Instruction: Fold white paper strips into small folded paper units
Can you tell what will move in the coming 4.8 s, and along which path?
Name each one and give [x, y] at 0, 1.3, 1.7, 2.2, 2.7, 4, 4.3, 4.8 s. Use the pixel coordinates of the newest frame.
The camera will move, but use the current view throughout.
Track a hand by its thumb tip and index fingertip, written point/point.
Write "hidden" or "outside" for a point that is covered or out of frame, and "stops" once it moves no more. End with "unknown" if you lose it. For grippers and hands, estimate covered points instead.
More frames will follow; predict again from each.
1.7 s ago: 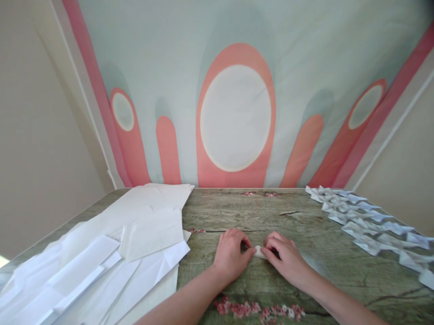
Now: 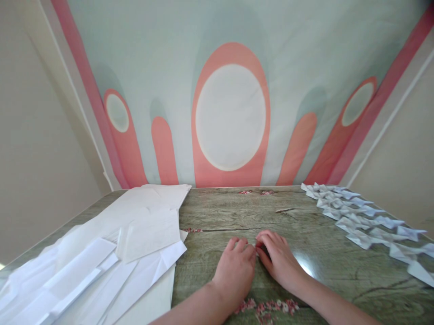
left hand: [255, 266]/[256, 256] [255, 269]/[255, 261] [255, 268]/[257, 255] [254, 268]/[258, 255] [252, 264]/[259, 255] [248, 252]/[248, 246] [250, 253]/[251, 246] [253, 253]/[250, 259]
right hand: [261, 249]/[258, 248] [263, 251]/[264, 243] [262, 249]/[265, 239] [265, 246]/[266, 235] [262, 249]/[265, 248] [259, 250]/[260, 245] [258, 250]/[259, 255] [257, 252]/[263, 260]

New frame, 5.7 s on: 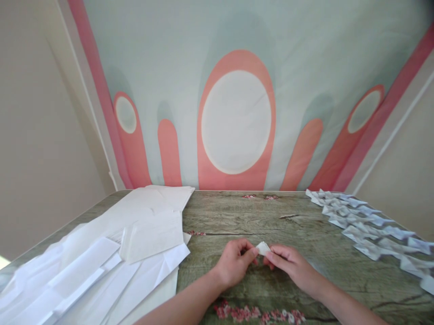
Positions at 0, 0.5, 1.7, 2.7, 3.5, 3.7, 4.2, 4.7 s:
left hand: [259, 250]/[257, 262] [258, 253]/[258, 244] [259, 252]/[258, 254] [255, 245]/[250, 256] [260, 253]/[255, 262] stops
right hand: [266, 253]/[268, 268] [267, 249]/[268, 266] [269, 253]/[266, 256] [268, 250]/[271, 259] [263, 258]/[270, 269] [266, 252]/[269, 265] stops

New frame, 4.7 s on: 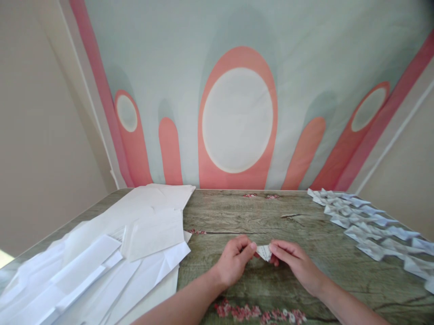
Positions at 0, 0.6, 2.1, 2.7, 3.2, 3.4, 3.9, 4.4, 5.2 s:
small folded white paper unit: [264, 253] [266, 257] [258, 248] [261, 254] [260, 249] [258, 252] [260, 256] stops
left hand: [257, 244]/[255, 259] [263, 259]/[267, 254] [258, 252]/[259, 250] [259, 253]/[262, 256] [253, 249]/[258, 250] [254, 253]/[257, 250] [254, 254]/[254, 251] [249, 249]/[255, 251] [254, 255]/[256, 254]
right hand: [270, 247]/[270, 261] [269, 247]/[273, 264] [266, 252]/[263, 256] [265, 255]/[265, 263] [265, 253]/[262, 252] [264, 255]/[261, 252] [266, 249]/[263, 250] [262, 262]/[260, 259] [264, 261]/[264, 263]

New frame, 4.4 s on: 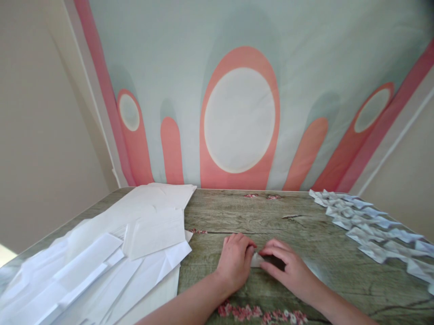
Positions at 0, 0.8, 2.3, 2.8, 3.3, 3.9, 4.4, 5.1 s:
small folded white paper unit: [257, 260] [259, 259] [257, 245] [257, 242] [257, 244] [257, 245] [258, 244] [257, 248]
left hand: [251, 249]/[256, 251] [255, 255]/[257, 254] [242, 241]/[245, 243] [241, 239]/[243, 241] [245, 240]/[250, 242] [247, 238]/[249, 244] [248, 241]/[250, 240] [246, 241]/[250, 240]
right hand: [263, 262]/[261, 259] [265, 262]/[265, 263] [274, 245]/[273, 250] [275, 243]/[274, 248] [274, 244]/[272, 249] stops

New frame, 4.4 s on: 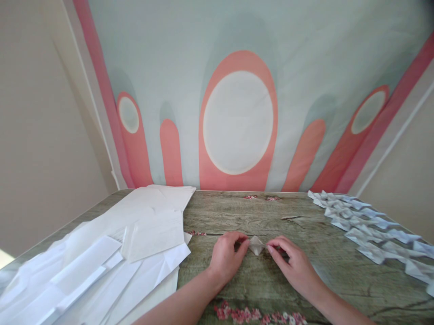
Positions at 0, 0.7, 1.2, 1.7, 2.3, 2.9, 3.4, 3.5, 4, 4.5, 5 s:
small folded white paper unit: [256, 246] [256, 250] [257, 250] [260, 253] [272, 258] [355, 258] [411, 274] [409, 274] [406, 273] [402, 273] [410, 276]
right hand: [271, 248]/[269, 252] [271, 247]/[269, 252] [271, 248]/[269, 250] [270, 251]/[267, 246] [274, 241]/[270, 244] [355, 244]/[349, 246] [417, 261]/[408, 263] [416, 262]/[408, 263] [415, 265]/[407, 264] [416, 265]/[408, 266] [411, 255]/[402, 256]

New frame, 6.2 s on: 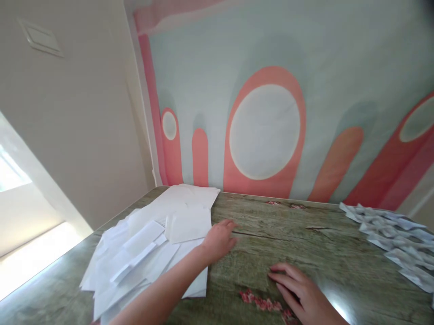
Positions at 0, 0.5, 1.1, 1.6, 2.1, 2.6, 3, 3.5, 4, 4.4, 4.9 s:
white paper slip with handwriting on one side: [191, 225] [192, 224] [193, 221] [230, 235] [277, 266] [282, 258] [282, 256] [281, 259] [278, 251] [277, 249] [279, 247]
left hand: [236, 239]/[239, 227] [207, 238]/[199, 216] [198, 230]/[201, 221] [219, 236]/[230, 233] [267, 269]/[269, 240] [277, 300]/[274, 257] [276, 287]/[276, 263] [272, 286]/[277, 266] [270, 273]/[277, 273] [264, 252]/[267, 247] [269, 260]/[277, 250]
right hand: [280, 287]/[268, 278] [279, 287]/[268, 279] [280, 286]/[268, 279] [283, 284]/[272, 269] [294, 261]/[293, 250] [300, 255]/[293, 253] [301, 256]/[295, 254] [302, 262]/[294, 262] [305, 263]/[295, 261] [295, 258]/[294, 269] [286, 247]/[292, 259]

